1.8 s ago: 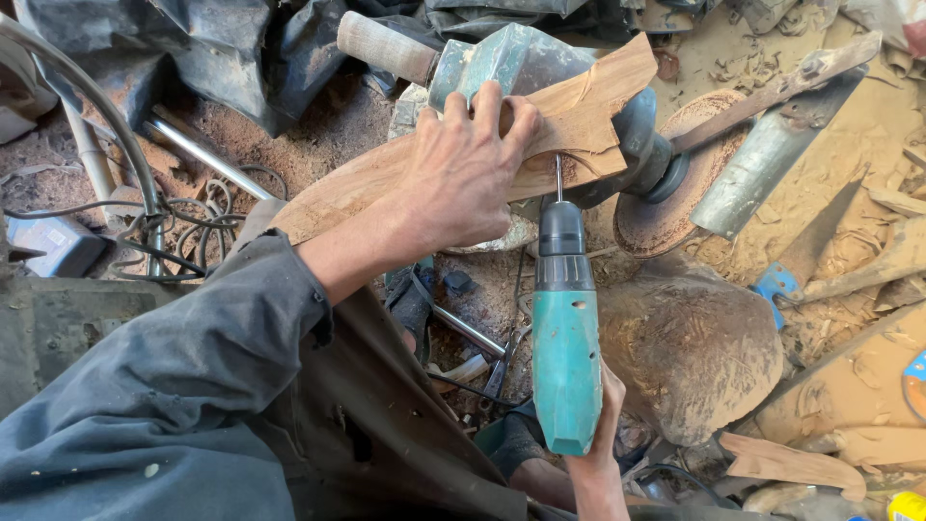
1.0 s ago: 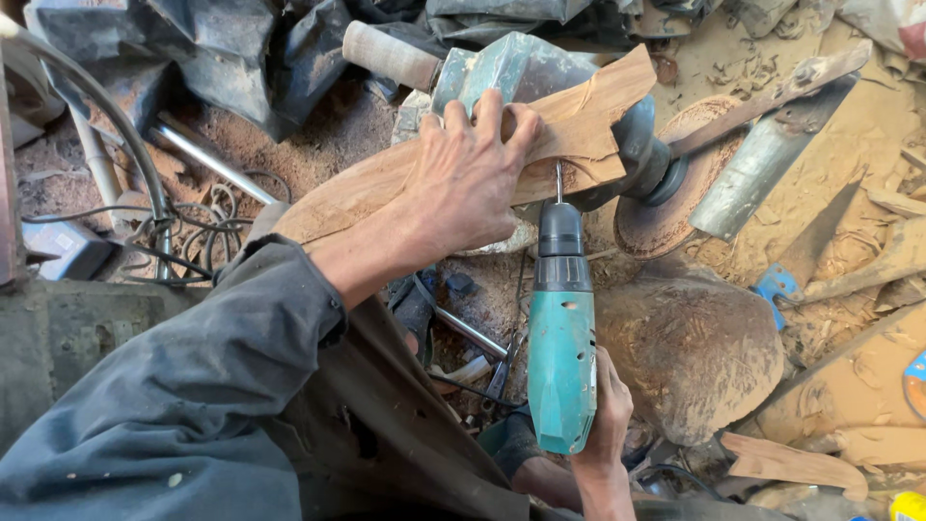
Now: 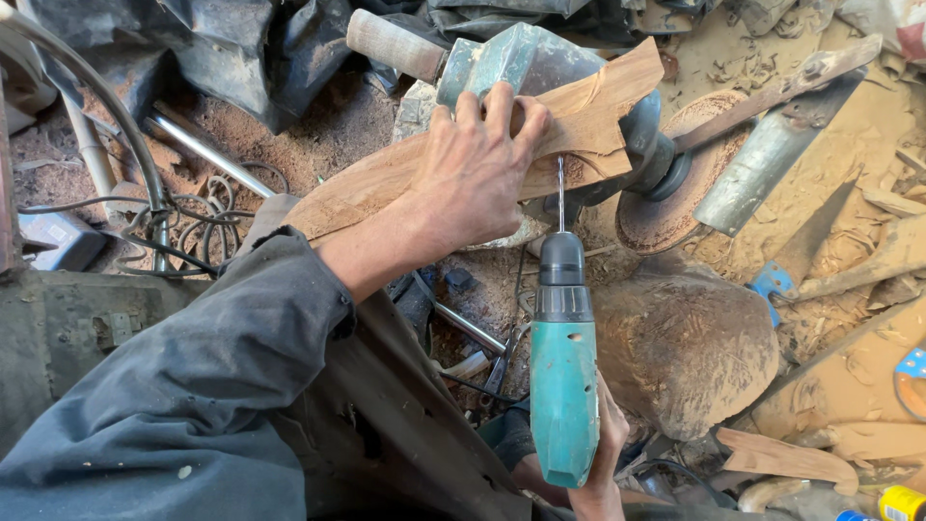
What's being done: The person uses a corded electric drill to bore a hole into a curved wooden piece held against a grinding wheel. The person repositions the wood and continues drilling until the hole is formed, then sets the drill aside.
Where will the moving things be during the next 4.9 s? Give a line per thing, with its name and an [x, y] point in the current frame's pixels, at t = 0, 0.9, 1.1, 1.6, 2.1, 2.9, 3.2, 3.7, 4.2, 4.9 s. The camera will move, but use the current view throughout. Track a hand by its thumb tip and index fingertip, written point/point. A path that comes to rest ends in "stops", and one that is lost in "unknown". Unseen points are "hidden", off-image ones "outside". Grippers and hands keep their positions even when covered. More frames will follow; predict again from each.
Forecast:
teal electric drill: [564, 369] [568, 370] [572, 369] [572, 362] [574, 348] [571, 346] [570, 342] [568, 335] stops
right hand: [552, 406]/[589, 361] [557, 400]/[585, 354] [559, 406]/[584, 354] [566, 392]/[582, 349] [564, 389]/[580, 339] [561, 385]/[576, 338] [558, 380]/[574, 336] [554, 376]/[569, 334] [546, 378]/[569, 324] [552, 390]/[575, 351]

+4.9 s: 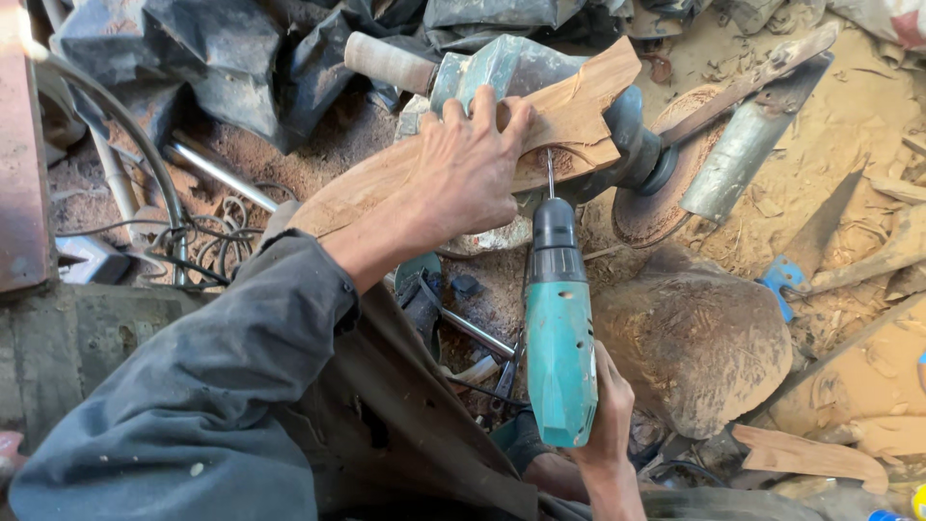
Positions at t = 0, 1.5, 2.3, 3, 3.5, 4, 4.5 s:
teal electric drill: [560, 330] [568, 356] [569, 353] [565, 348] [564, 342] [564, 333] [562, 321]
right hand: [552, 386]/[573, 346] [553, 400]/[566, 363] [558, 398]/[563, 365] [557, 389]/[558, 361] [555, 382]/[565, 342] [553, 376]/[569, 328] [550, 365]/[567, 316]

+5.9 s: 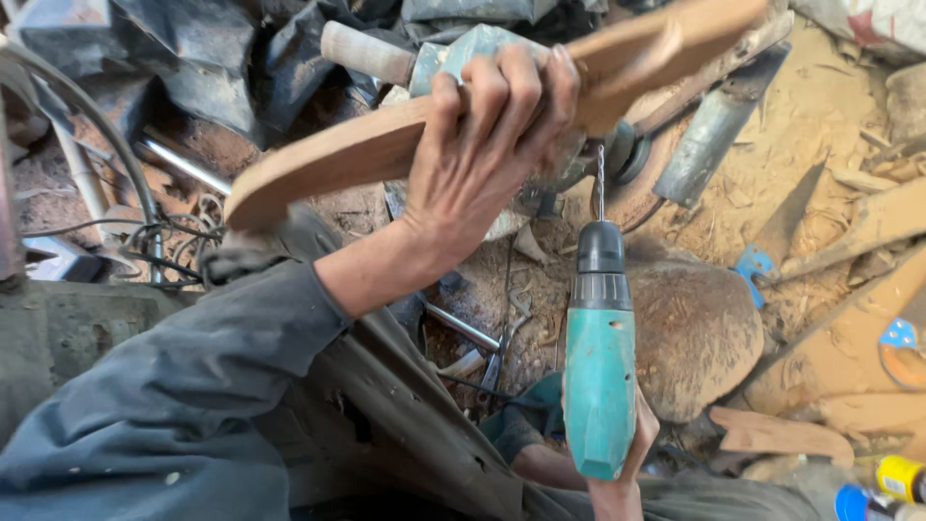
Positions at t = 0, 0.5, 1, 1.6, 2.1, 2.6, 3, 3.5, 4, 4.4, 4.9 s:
teal electric drill: [600, 359] [593, 360] [585, 357] [566, 337] [563, 342] [542, 330] [550, 333] [556, 332] [547, 328] stops
curved carved wooden piece: [411, 133] [380, 135] [362, 101] [381, 117] [377, 95] [370, 142] stops
left hand: [484, 127]/[533, 75] [448, 146]/[493, 79] [470, 160]/[484, 23] [490, 180]/[502, 49] [470, 77]/outside [480, 183]/[477, 67] [464, 173]/[474, 67] [457, 159]/[474, 65] stops
right hand: [575, 392]/[594, 378] [570, 395]/[607, 363] [554, 381]/[574, 369] [532, 365]/[557, 348] [532, 368]/[566, 344] [520, 362]/[547, 333] [520, 358]/[550, 335] [526, 377]/[548, 334] [527, 372]/[542, 333] [522, 365]/[538, 324] [524, 362]/[533, 322]

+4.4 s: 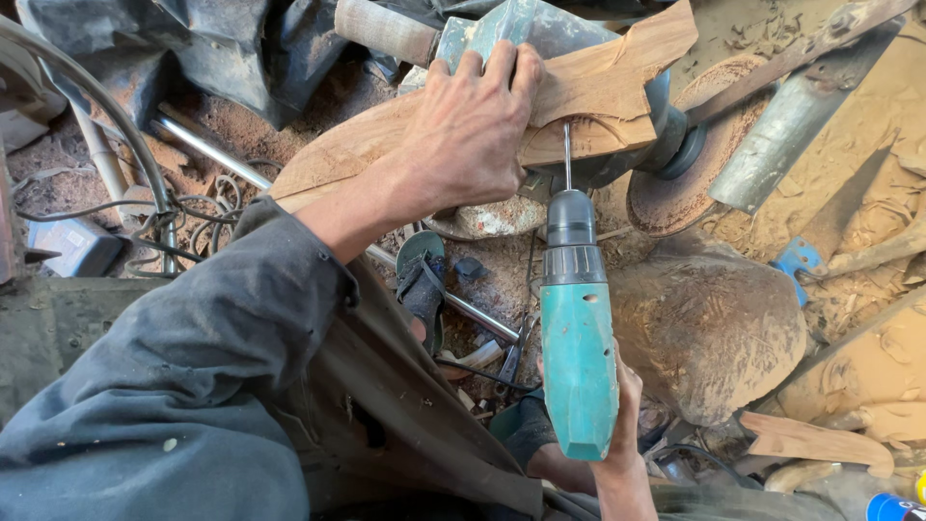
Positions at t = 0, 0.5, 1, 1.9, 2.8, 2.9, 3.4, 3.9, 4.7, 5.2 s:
teal electric drill: [577, 334] [577, 331] [577, 322] [581, 310] [573, 362] [595, 374] [618, 366] [583, 335] stops
left hand: [494, 152]/[519, 52] [498, 152]/[523, 50] [499, 155]/[524, 49] [500, 154]/[524, 50] [507, 171]/[524, 58] [511, 169]/[522, 73] [504, 156]/[512, 47] [505, 156]/[514, 52] [499, 149]/[515, 50] [497, 151]/[513, 54]
right hand: [550, 373]/[570, 331] [553, 370]/[565, 328] [548, 370]/[581, 324] [543, 349]/[566, 311] [566, 409]/[602, 359] [580, 406]/[624, 367] [568, 385]/[586, 379] [545, 365]/[556, 362] [542, 369]/[567, 343] [549, 376]/[576, 341]

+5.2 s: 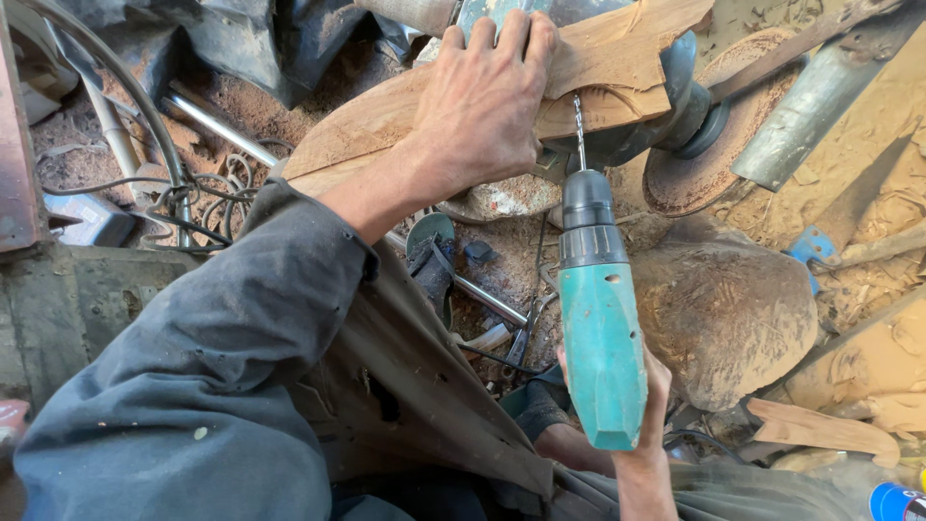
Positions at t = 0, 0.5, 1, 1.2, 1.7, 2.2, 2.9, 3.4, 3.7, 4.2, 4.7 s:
teal electric drill: [599, 318] [603, 319] [608, 317] [614, 314] [602, 310] [595, 305] [597, 295] [603, 281] [585, 294] [668, 367] [612, 324]
curved carved wooden piece: [409, 103] [411, 101] [414, 99] [409, 101] [416, 94] [415, 97] [414, 98] [416, 98] [418, 100] [435, 114] [417, 98]
left hand: [515, 129]/[536, 25] [516, 128]/[540, 20] [516, 125]/[537, 24] [514, 126]/[535, 26] [513, 122]/[539, 26] [515, 121]/[539, 29] [510, 119]/[541, 27] [511, 124]/[543, 30] [529, 131]/[545, 29] [528, 78]/[574, 10] [529, 125]/[541, 31]
right hand: [561, 358]/[590, 323] [580, 360]/[593, 319] [579, 357]/[600, 315] [581, 356]/[604, 315] [574, 353]/[591, 310] [613, 334]/[581, 313] [635, 313]/[586, 299] [579, 333]/[594, 293] [575, 350]/[596, 312] [606, 378]/[630, 380] [565, 355]/[580, 346]

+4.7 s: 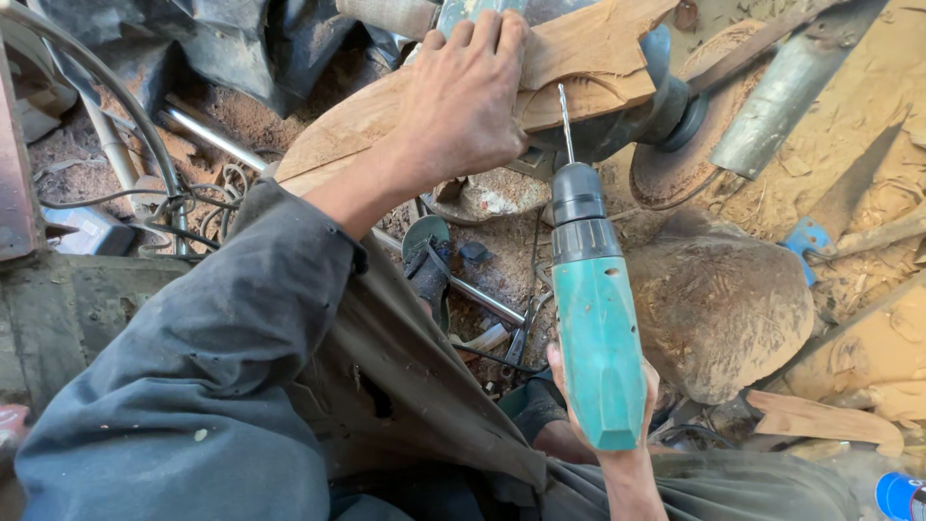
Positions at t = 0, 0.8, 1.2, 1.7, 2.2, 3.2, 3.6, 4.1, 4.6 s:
teal electric drill: [595, 314] [590, 310] [592, 310] [597, 317] [602, 307] [609, 307] [608, 307] [628, 305] [620, 307]
left hand: [506, 124]/[510, 33] [503, 124]/[513, 24] [495, 121]/[508, 22] [509, 133]/[516, 11] [500, 122]/[511, 23] stops
right hand: [551, 347]/[565, 337] [546, 349]/[563, 334] [548, 356]/[564, 339] [552, 351]/[566, 330] [554, 348]/[568, 327] [563, 351]/[579, 333] [561, 353]/[570, 333] [573, 354]/[596, 312] [565, 355]/[582, 327]

